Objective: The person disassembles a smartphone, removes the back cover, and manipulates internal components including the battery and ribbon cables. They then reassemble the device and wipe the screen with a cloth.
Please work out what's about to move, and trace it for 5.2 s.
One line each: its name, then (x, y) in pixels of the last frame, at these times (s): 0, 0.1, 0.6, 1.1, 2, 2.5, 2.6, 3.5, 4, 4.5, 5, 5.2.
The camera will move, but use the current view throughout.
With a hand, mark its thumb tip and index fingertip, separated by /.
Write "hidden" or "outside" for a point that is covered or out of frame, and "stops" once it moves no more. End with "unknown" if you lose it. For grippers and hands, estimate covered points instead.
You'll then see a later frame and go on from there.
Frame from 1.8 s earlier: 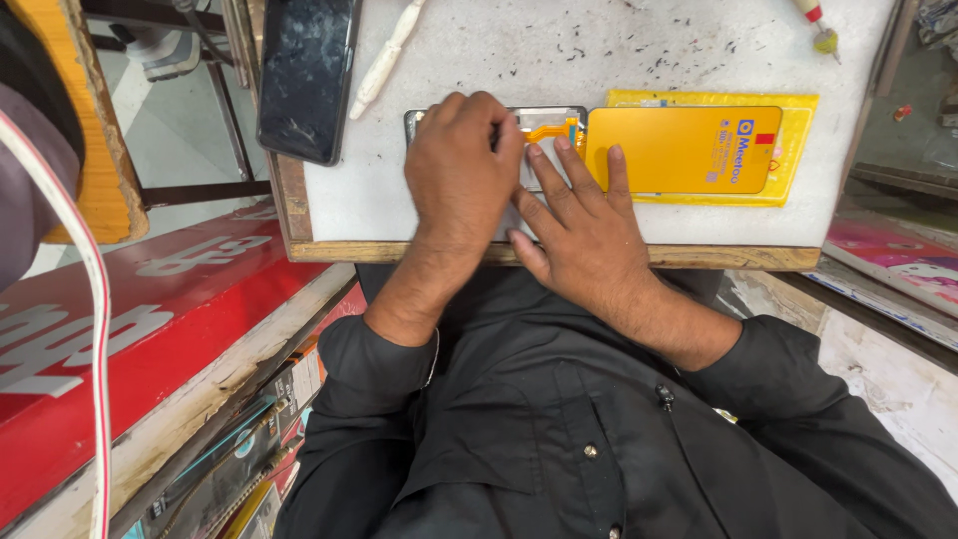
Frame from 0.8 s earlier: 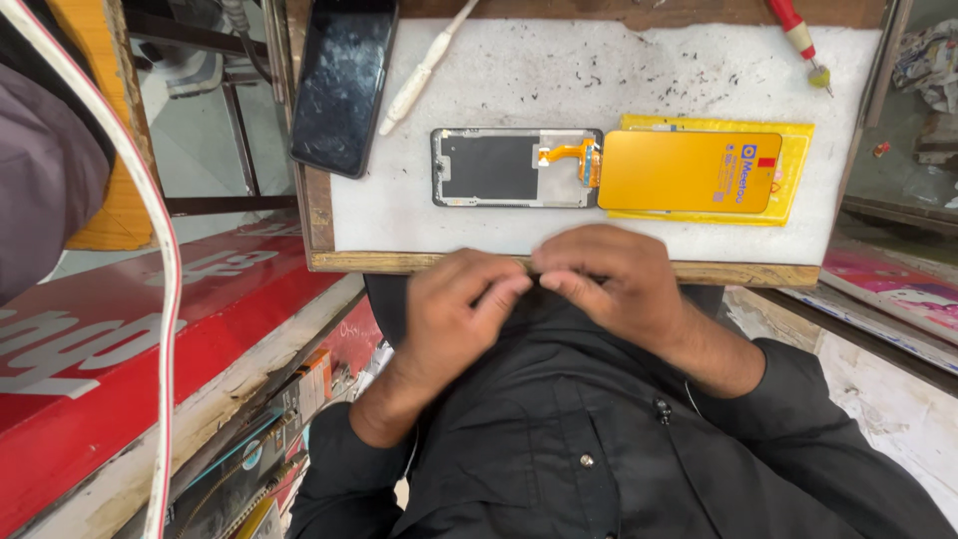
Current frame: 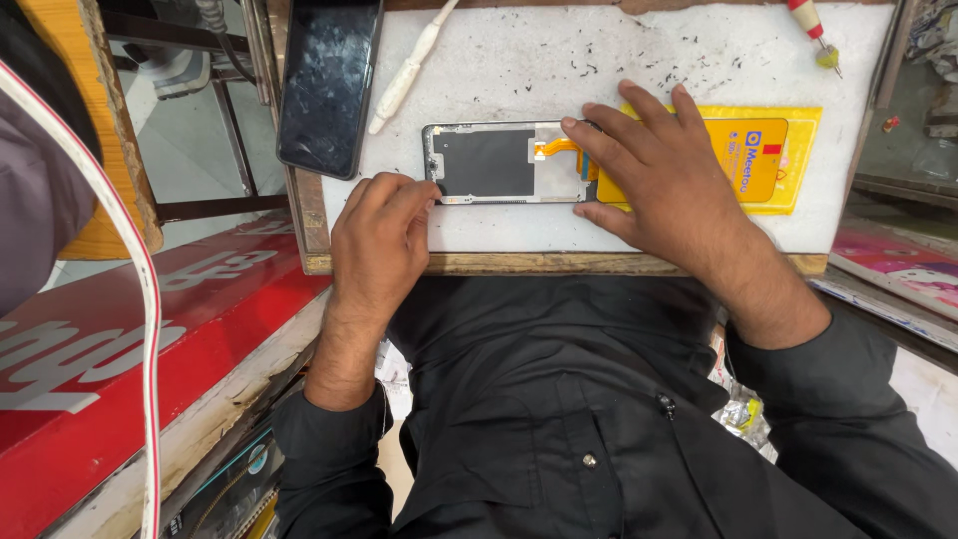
left hand: (427, 201)/(434, 187) (427, 202)/(435, 189) (436, 203)/(453, 192) (559, 213)/(575, 202) (545, 209)/(565, 196) (424, 212)/(424, 201) (425, 212)/(425, 201) (453, 223)/(471, 202) (555, 205)/(564, 196) (558, 204)/(568, 198) (565, 205)/(574, 195) (565, 207)/(577, 194)

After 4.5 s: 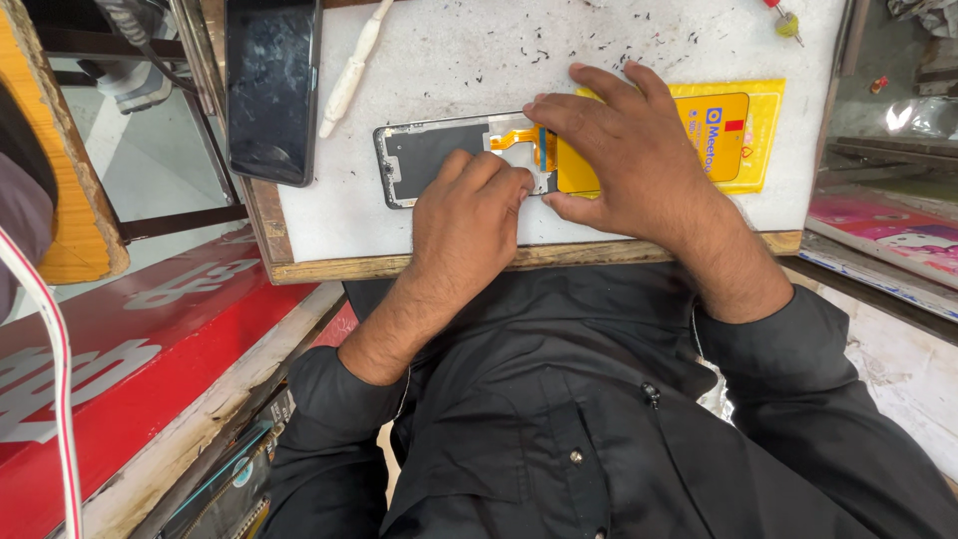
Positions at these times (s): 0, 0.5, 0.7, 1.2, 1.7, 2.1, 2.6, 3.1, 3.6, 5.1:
left hand: (516, 194)/(525, 187) (524, 194)/(531, 184) (523, 196)/(534, 182) (429, 215)/(449, 191) (497, 212)/(507, 187) (378, 225)/(394, 199) (521, 214)/(524, 193) (379, 230)/(378, 215) (495, 263)/(495, 255) unknown
right hand: (550, 199)/(535, 110) (549, 198)/(534, 111) (546, 197)/(532, 114) (551, 199)/(535, 114) (547, 201)/(530, 117) (548, 200)/(533, 120) (544, 200)/(527, 120) (575, 211)/(563, 125) (643, 229)/(644, 204) (624, 220)/(628, 236)

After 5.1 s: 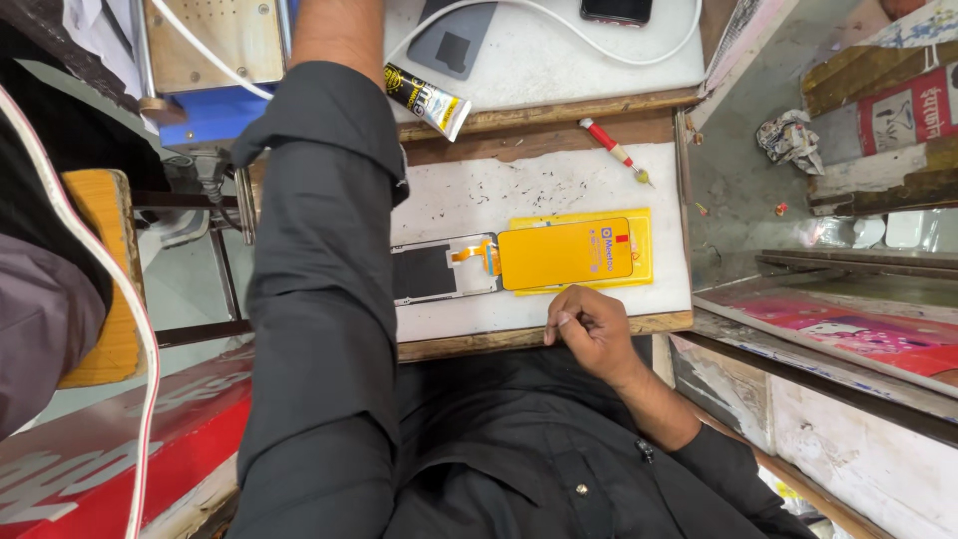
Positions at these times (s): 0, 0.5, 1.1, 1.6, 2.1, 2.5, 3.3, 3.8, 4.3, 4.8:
pink patterned cloth rag: hidden hidden (289, 335) (447, 315) (421, 306) (367, 269) hidden hidden hidden hidden
right hand: (562, 312)/(567, 325) (558, 310)/(562, 323) (556, 309)/(563, 323) (546, 322)/(551, 335) (528, 335)/(533, 341) (528, 334)/(536, 339) (541, 325)/(543, 322) (538, 325)/(531, 320) (583, 298)/(576, 295) (596, 289)/(588, 229)

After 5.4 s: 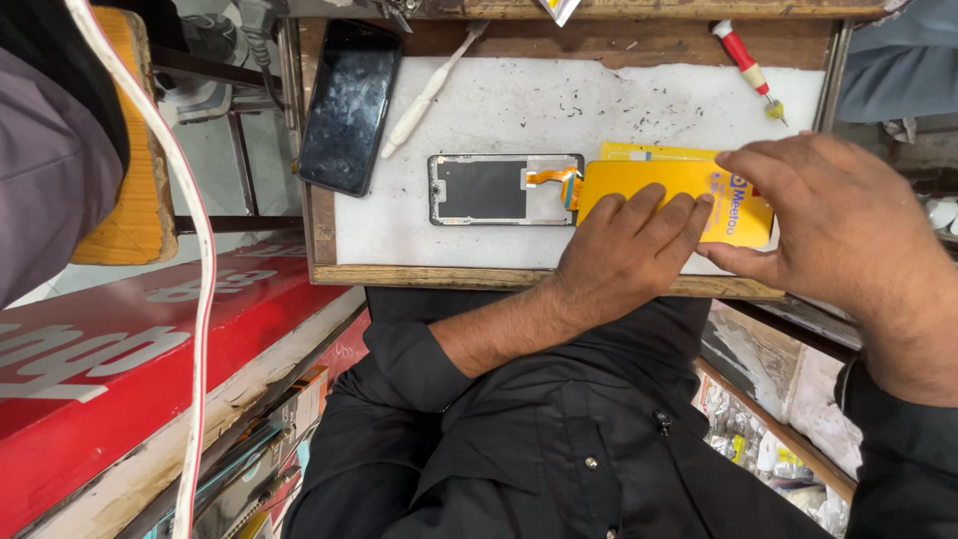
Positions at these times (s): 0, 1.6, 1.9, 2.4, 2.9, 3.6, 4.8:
replacement phone screen with yellow backing: (674, 202) (415, 121) stops
left hand: (682, 242)/(705, 196) (339, 155)/(344, 117) (596, 236)/(620, 169) unknown
right hand: (716, 248)/(735, 158) (594, 239)/(607, 173) (615, 226)/(621, 214) (689, 178)/(693, 176) (680, 173)/(688, 168) (604, 242)/(626, 195) (574, 244)/(598, 171)

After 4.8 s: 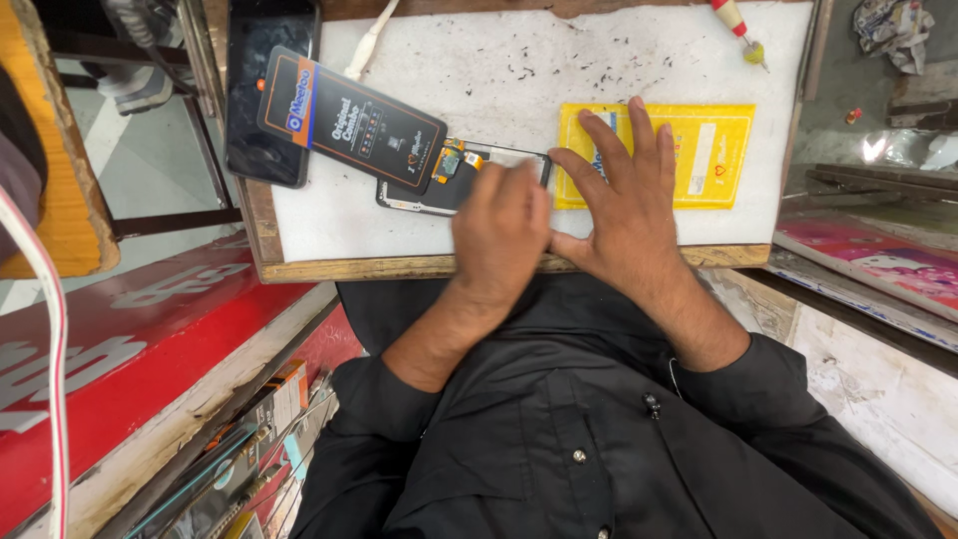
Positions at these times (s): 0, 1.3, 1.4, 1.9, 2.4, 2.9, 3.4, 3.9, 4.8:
left hand: (534, 180)/(532, 163) (506, 223)/(511, 208) (491, 223)/(499, 207) (489, 222)/(499, 206) (493, 220)/(505, 207) (535, 229)/(547, 218) (477, 228)/(499, 215) (501, 232)/(514, 223) outside/(220, 10)
right hand: (539, 232)/(556, 153) (542, 238)/(550, 151) (545, 237)/(544, 169) (548, 230)/(546, 180) (550, 229)/(546, 179) (552, 229)/(545, 181) (546, 221)/(542, 185) (554, 214)/(544, 185) (595, 189)/(588, 166)

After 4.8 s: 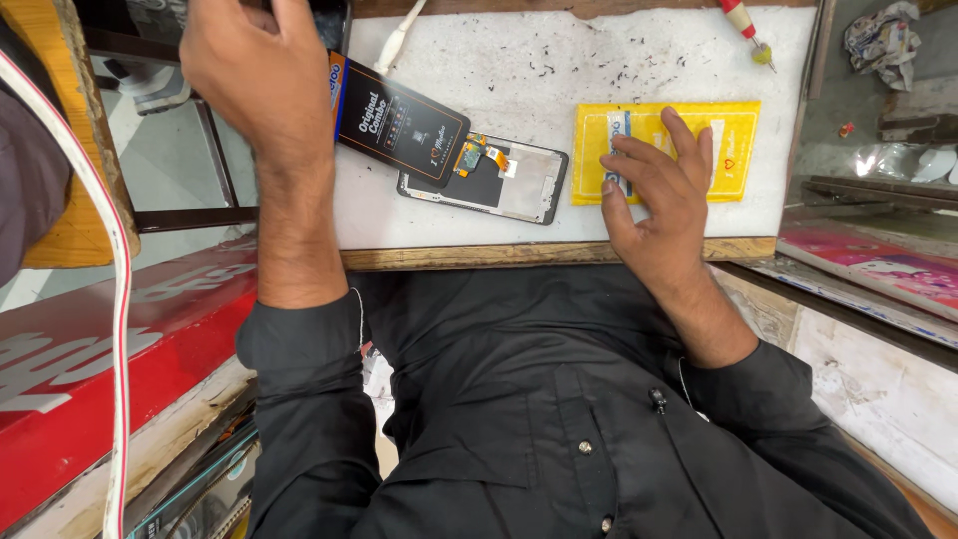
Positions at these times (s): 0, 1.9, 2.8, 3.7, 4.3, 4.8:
replacement phone screen with yellow backing: (382, 117) (382, 117) (379, 139) (382, 139) (384, 141) (371, 149)
pink patterned cloth rag: hidden outside (591, 168) (643, 124) (608, 146) (814, 162)
left hand: outside (431, 242)/(418, 210) (485, 210)/(481, 97) (485, 212)/(477, 99) (485, 216)/(475, 104) (430, 219)/(422, 117)
right hand: (613, 188)/(607, 165) outside (601, 169)/(590, 145) (662, 152)/(630, 116) (588, 215)/(561, 189) (814, 158)/(891, 107)

